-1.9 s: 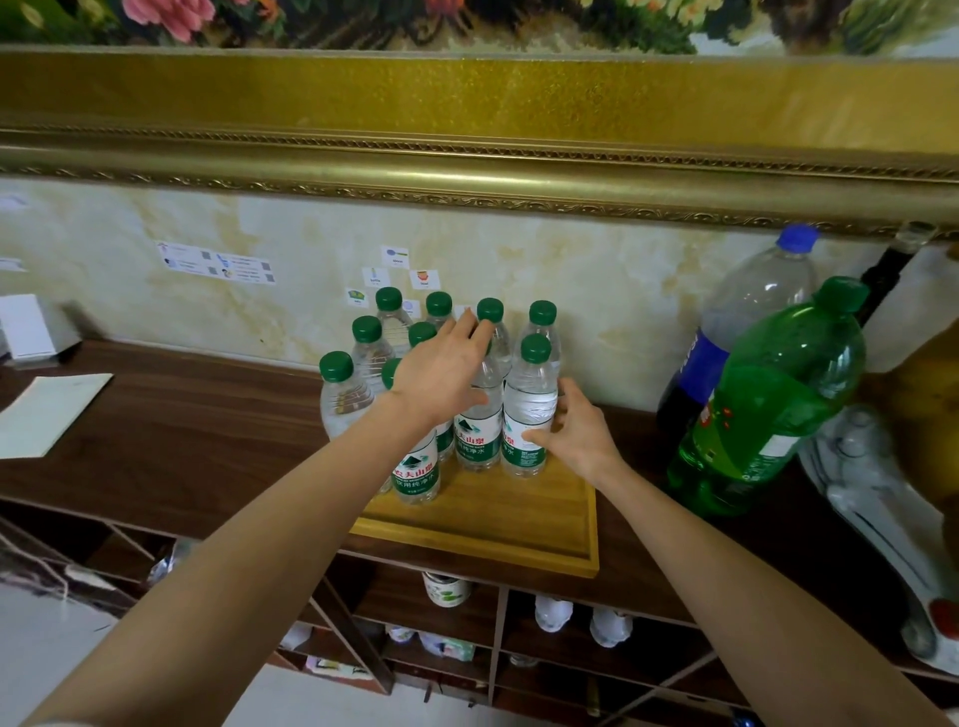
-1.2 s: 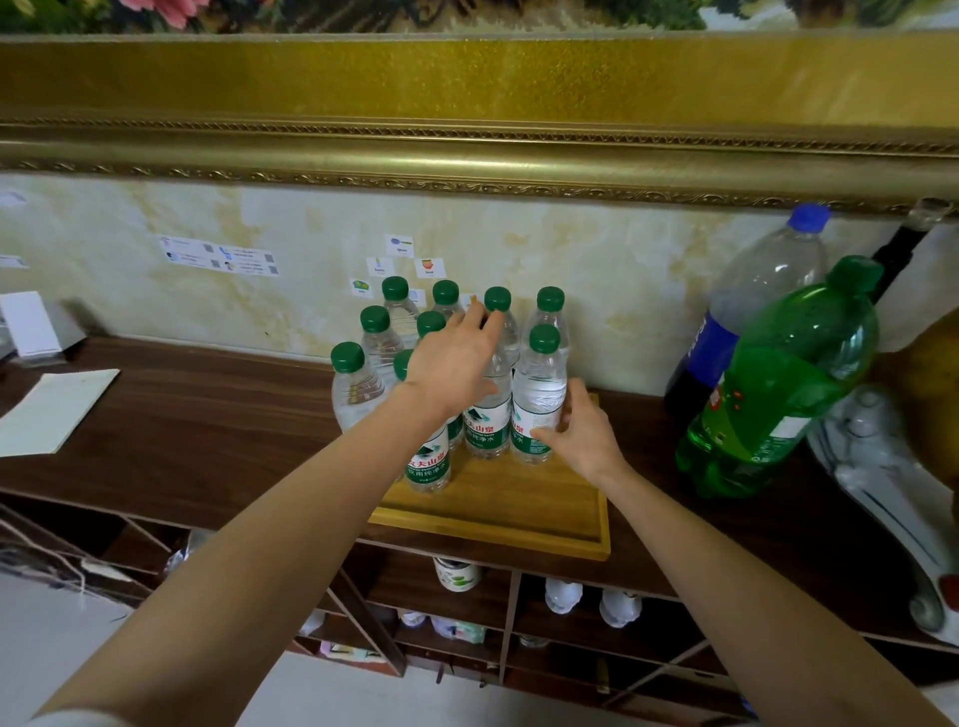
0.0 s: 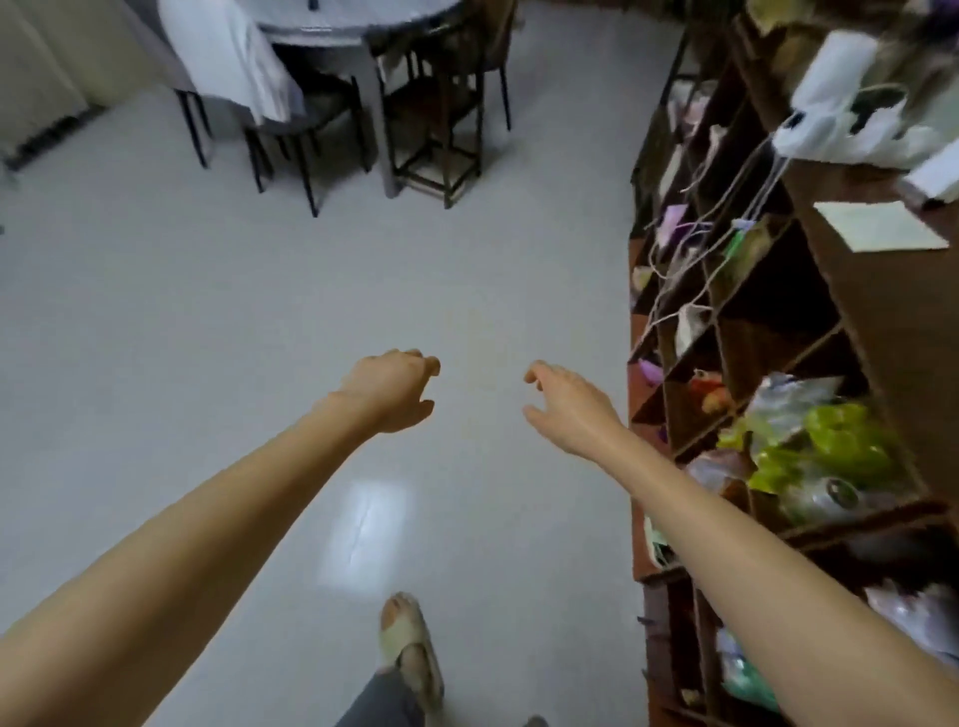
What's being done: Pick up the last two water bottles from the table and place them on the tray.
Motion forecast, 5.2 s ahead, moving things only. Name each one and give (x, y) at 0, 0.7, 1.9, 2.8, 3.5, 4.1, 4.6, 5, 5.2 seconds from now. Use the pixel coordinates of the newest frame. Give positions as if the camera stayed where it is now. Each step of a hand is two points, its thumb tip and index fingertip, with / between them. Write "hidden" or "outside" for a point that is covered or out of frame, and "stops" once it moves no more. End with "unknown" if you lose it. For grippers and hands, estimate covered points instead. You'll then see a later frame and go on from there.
left hand: (434, 396)/(437, 362) (157, 179)/(154, 169) outside outside outside outside outside outside outside
right hand: (524, 402)/(529, 376) (242, 169)/(246, 160) outside outside outside outside outside outside outside

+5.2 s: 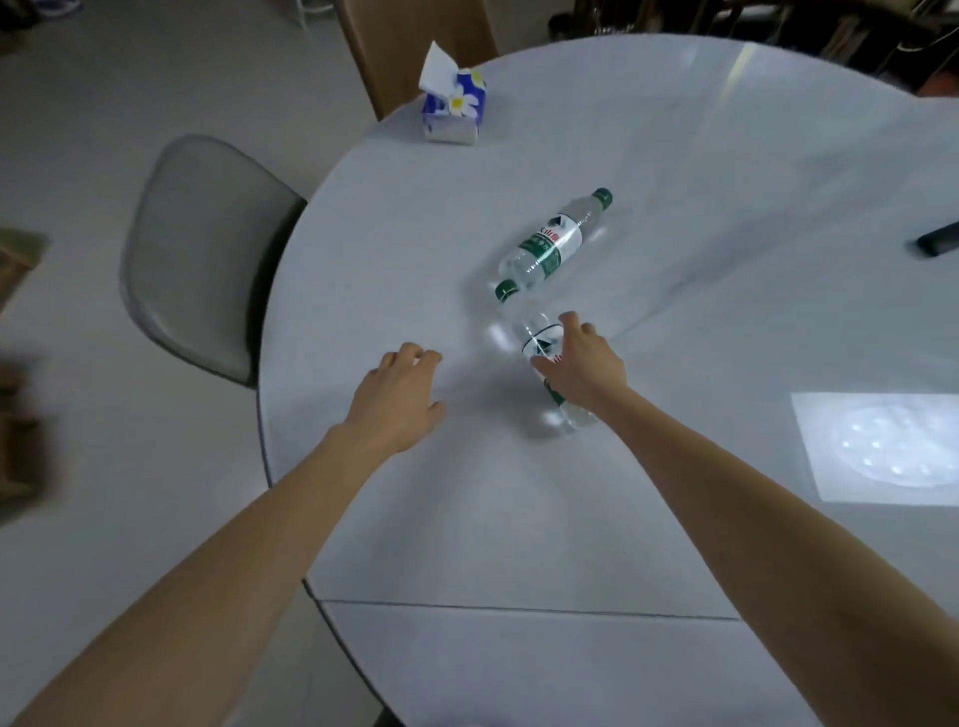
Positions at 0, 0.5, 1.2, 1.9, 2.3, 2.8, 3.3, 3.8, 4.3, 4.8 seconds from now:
small clear water bottle with green cap: (553, 243) (572, 233) (611, 301) (581, 417) (646, 607) outside hidden hidden hidden outside
small clear water bottle with green cap: (547, 352) (622, 373) (683, 380) (678, 509) outside outside hidden hidden hidden outside
left hand: (444, 394)/(438, 347) (568, 263)/(556, 219) (625, 325)/(647, 276) (611, 423)/(608, 352) (685, 658)/(718, 555) outside unknown
right hand: (533, 357)/(562, 326) (606, 364)/(635, 325) (678, 348)/(717, 345) (673, 489)/(716, 484) outside outside unknown

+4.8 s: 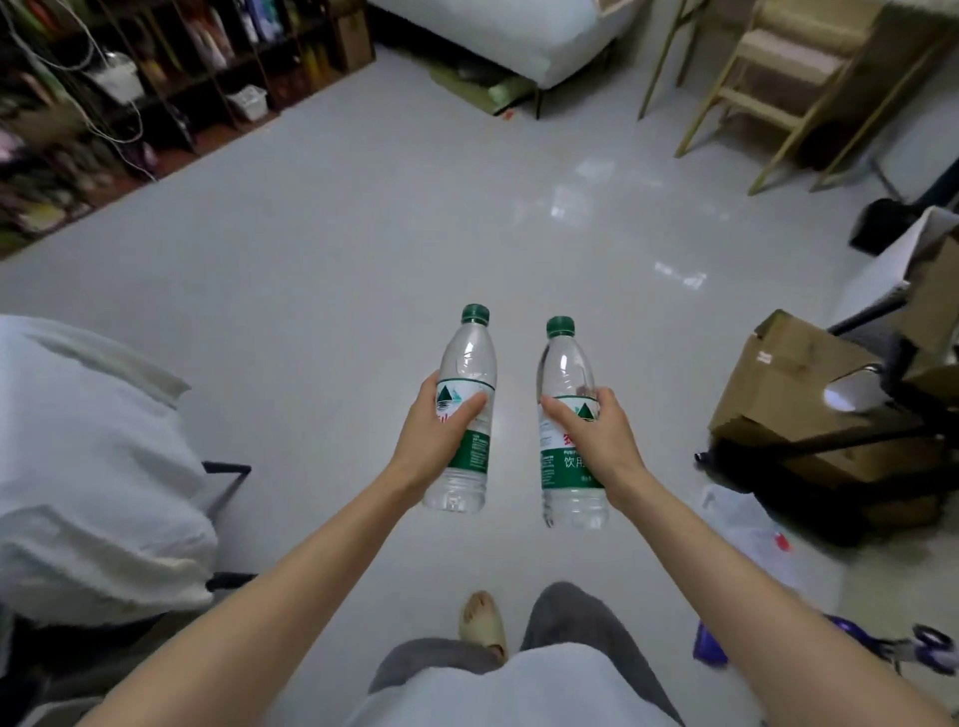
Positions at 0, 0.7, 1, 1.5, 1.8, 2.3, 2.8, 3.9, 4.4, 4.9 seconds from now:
small clear water bottle with green cap: (463, 411) (352, 83) outside outside outside outside outside outside outside outside
small clear water bottle with green cap: (571, 426) (412, 68) outside outside outside outside outside outside stops
left hand: (480, 390)/(460, 369) (358, 68)/(340, 64) outside outside outside outside outside outside outside outside
right hand: (541, 399)/(567, 399) (391, 51)/(407, 59) outside outside outside outside outside outside outside outside

